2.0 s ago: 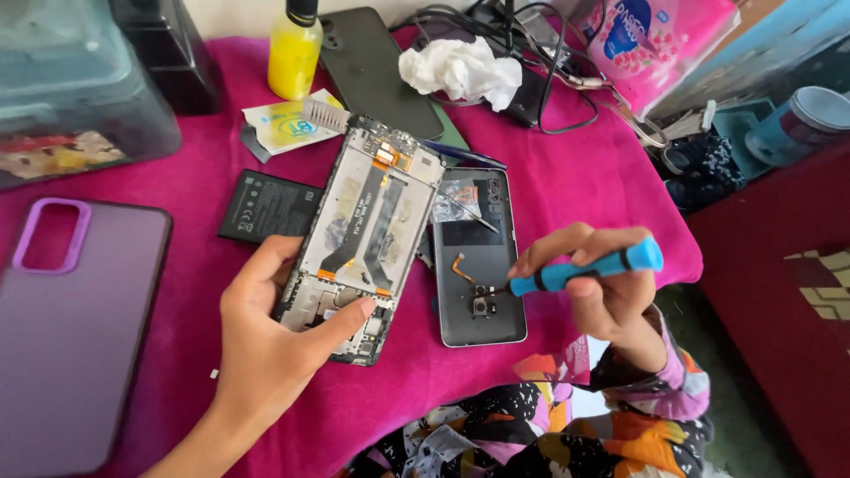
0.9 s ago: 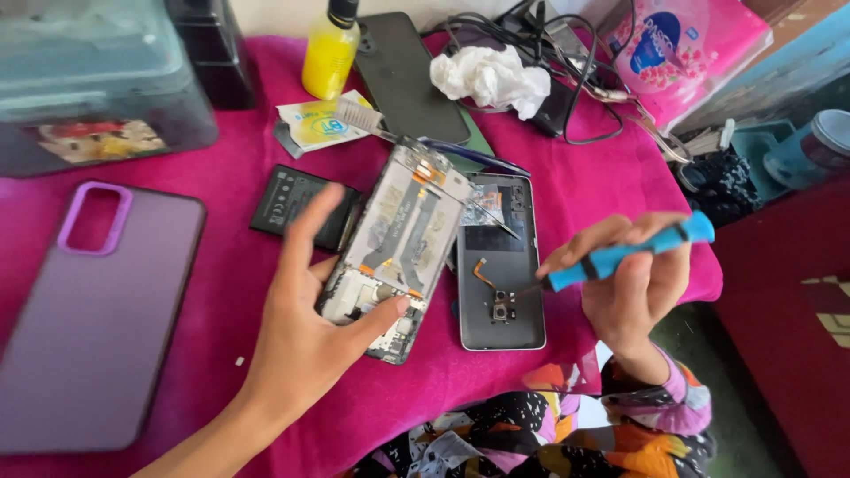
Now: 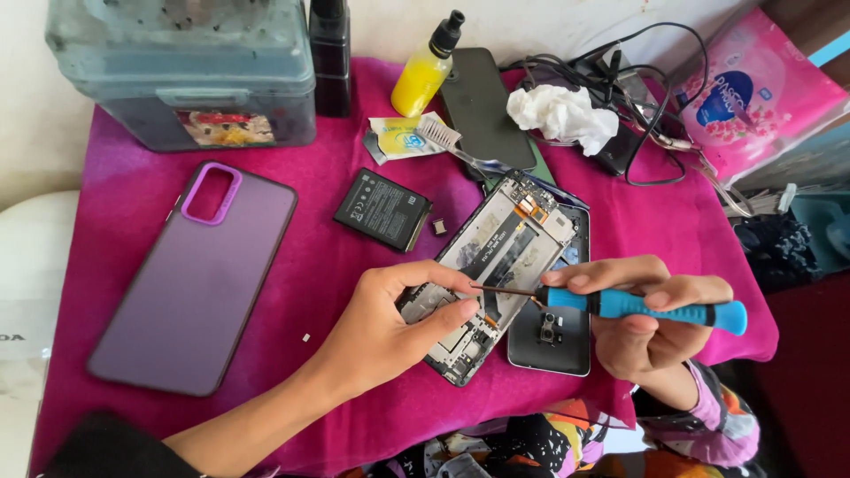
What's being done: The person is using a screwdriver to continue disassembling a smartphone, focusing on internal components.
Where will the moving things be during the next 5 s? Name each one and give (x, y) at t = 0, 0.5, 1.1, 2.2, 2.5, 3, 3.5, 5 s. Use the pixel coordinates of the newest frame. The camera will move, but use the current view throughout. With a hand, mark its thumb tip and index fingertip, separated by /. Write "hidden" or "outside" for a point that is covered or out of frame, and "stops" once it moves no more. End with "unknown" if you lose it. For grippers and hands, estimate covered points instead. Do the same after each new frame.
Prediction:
blue screwdriver: (624, 304) (615, 318) (628, 313) (617, 333) (622, 310) (654, 353) (636, 359) (612, 361)
left hand: (473, 306)/(476, 294) (470, 295)/(478, 295) (478, 306)/(480, 308) (475, 311)/(480, 307) (476, 315)/(487, 299) (476, 337)/(481, 278) (465, 328)/(457, 305) (472, 328)/(424, 318)
right hand: (651, 322)/(656, 302) (635, 337)/(647, 319) (657, 332)/(659, 306) (609, 362)/(641, 328) (631, 334)/(649, 301) (682, 377)/(678, 343) (665, 394)/(683, 347) (631, 393)/(638, 354)

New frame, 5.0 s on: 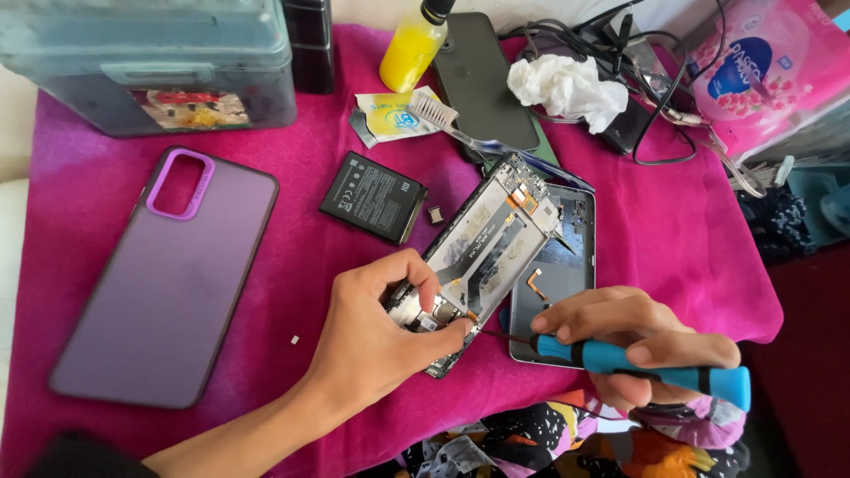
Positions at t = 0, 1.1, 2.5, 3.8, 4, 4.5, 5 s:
opened smartphone chassis: (471, 262) (438, 241) (438, 240) (428, 226) stops
blue screwdriver: (620, 362) (593, 308) (564, 293) (574, 249) (558, 243) (555, 248) (554, 253)
left hand: (468, 324)/(417, 316) (460, 313)/(405, 283) (463, 326)/(403, 282) (453, 340)/(413, 257) stops
right hand: (641, 398)/(648, 355) (566, 321)/(642, 299) (538, 325)/(576, 266) (557, 263)/(596, 187) (592, 265)/(549, 221) (541, 271)/(554, 245) (525, 276)/(564, 244)

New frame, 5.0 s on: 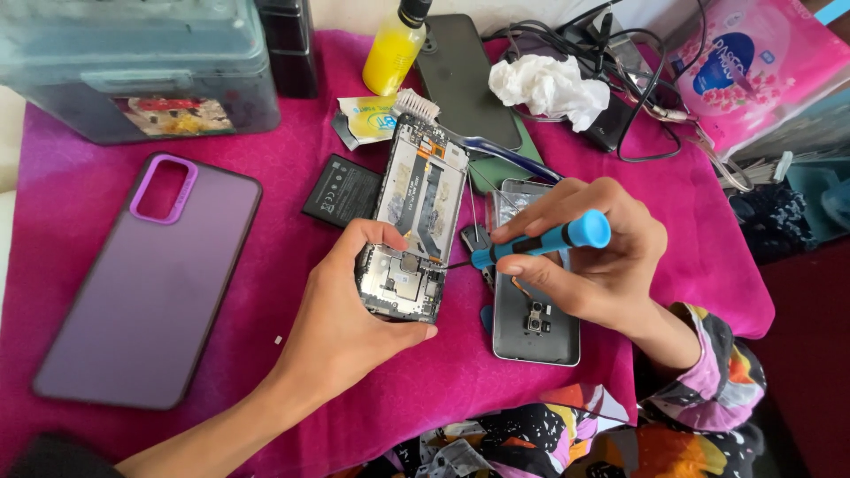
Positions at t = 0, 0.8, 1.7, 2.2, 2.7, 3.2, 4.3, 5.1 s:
blue screwdriver: (531, 244) (539, 231) (534, 245) (535, 228) (540, 231) (539, 233) (540, 238) (553, 238)
right hand: (504, 268)/(541, 235) (556, 240)/(556, 225) (515, 275)/(559, 237) (511, 248)/(558, 199) (555, 240)/(576, 152) (538, 250)/(557, 179) (524, 262)/(564, 158) (532, 257)/(541, 238)

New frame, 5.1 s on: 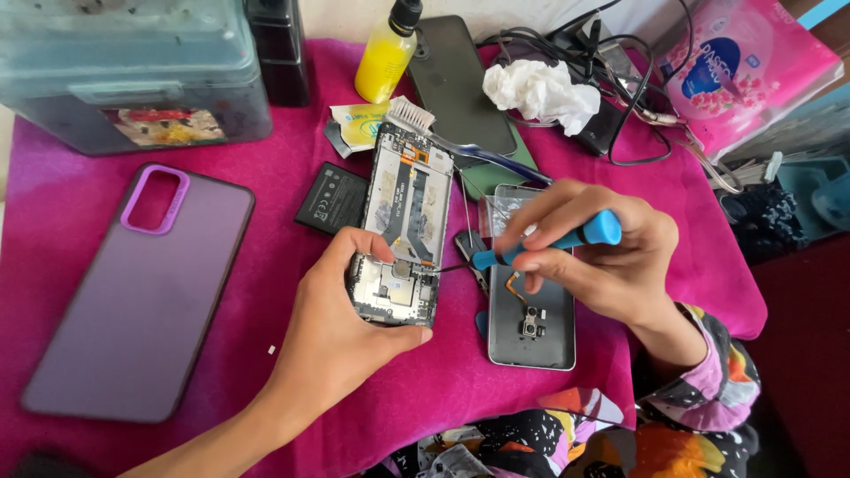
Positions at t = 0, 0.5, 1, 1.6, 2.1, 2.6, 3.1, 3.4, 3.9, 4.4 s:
opened smartphone chassis: (401, 224) (400, 224) (401, 224) (400, 228) (441, 254) (469, 260) (479, 250) (468, 263) (455, 271) (448, 272)
blue screwdriver: (545, 244) (535, 251) (544, 261) (612, 206) (537, 296) (564, 336) (523, 374) (521, 384) (521, 380) (717, 250)
left hand: (431, 338)/(389, 270) (430, 337)/(387, 267) (430, 334)/(387, 266) (430, 333)/(381, 264) (432, 373)/(401, 268) (442, 355)/(437, 270) (438, 298)/(443, 297) (440, 317)/(449, 316) (439, 334)/(452, 327) (436, 329)/(448, 323)
right hand: (525, 264)/(532, 244) (511, 285)/(530, 245) (498, 290)/(567, 259) (619, 180)/(613, 187) (492, 292)/(479, 278) (516, 294)/(496, 282) (487, 314)/(479, 306) (486, 312)/(480, 317) (497, 331)/(477, 322) (653, 240)/(645, 227)

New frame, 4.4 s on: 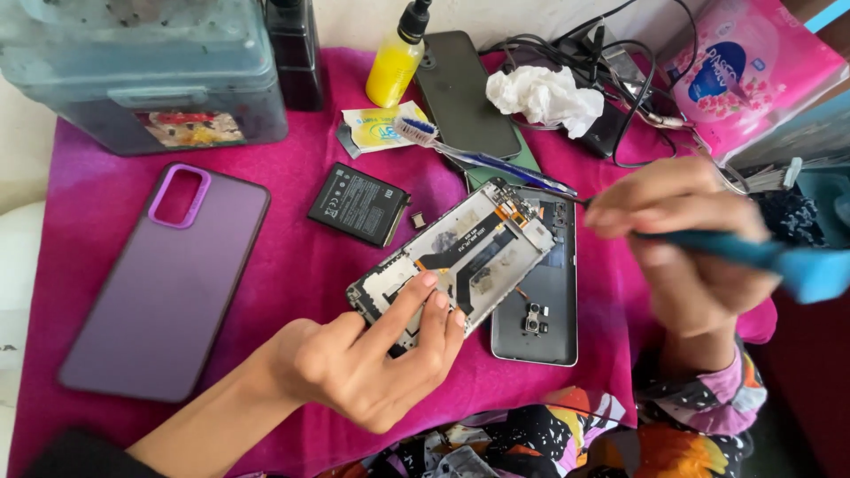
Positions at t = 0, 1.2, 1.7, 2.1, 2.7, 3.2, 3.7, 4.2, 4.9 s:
blue screwdriver: (711, 244) (602, 280) (592, 283) (603, 277) (595, 287) (637, 221) (614, 242) (616, 246) (585, 301)
right hand: (650, 235)/(640, 223) (541, 317)/(563, 289) (535, 319)/(551, 293) (543, 313)/(566, 288) (535, 323)/(554, 299) (568, 292)/(606, 232) (551, 312)/(595, 249) (536, 317)/(594, 251) (553, 338)/(558, 305)

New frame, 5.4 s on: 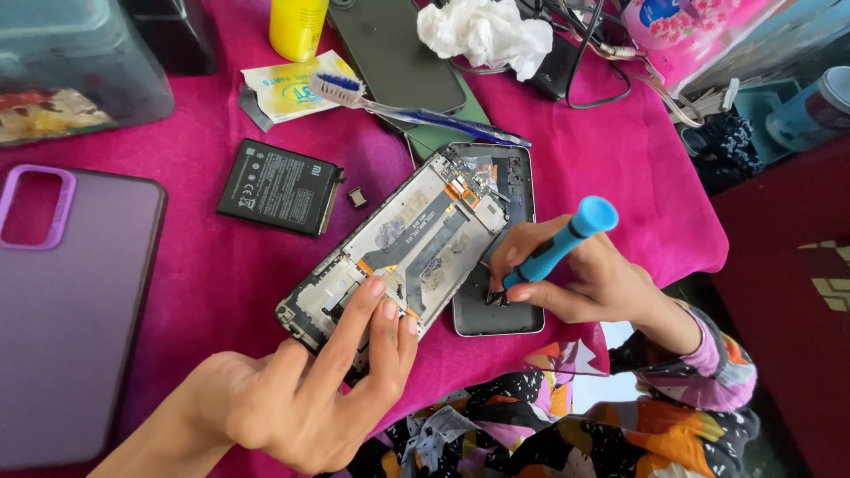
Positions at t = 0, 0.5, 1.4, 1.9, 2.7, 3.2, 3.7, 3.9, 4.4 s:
opened smartphone chassis: (394, 258) (398, 267) (403, 276) stops
blue screwdriver: (549, 254) (585, 263) (578, 268) (580, 274) (586, 282) (613, 370) (587, 366) (573, 357) (565, 352)
left hand: (398, 330)/(397, 314) (400, 335)/(399, 319) (407, 341)/(407, 331) (412, 345)/(406, 338) (410, 344)/(409, 339) (399, 345)/(409, 331) (392, 342)/(406, 327) (399, 348)/(408, 331) (395, 352)/(405, 327)
right hand: (517, 296)/(517, 261) (539, 308)/(559, 271) (528, 308)/(551, 279) (531, 313)/(551, 283) (528, 324)/(555, 295) (525, 393)/(543, 378) (522, 414)/(544, 350) (507, 419)/(525, 339) (498, 402)/(543, 347)

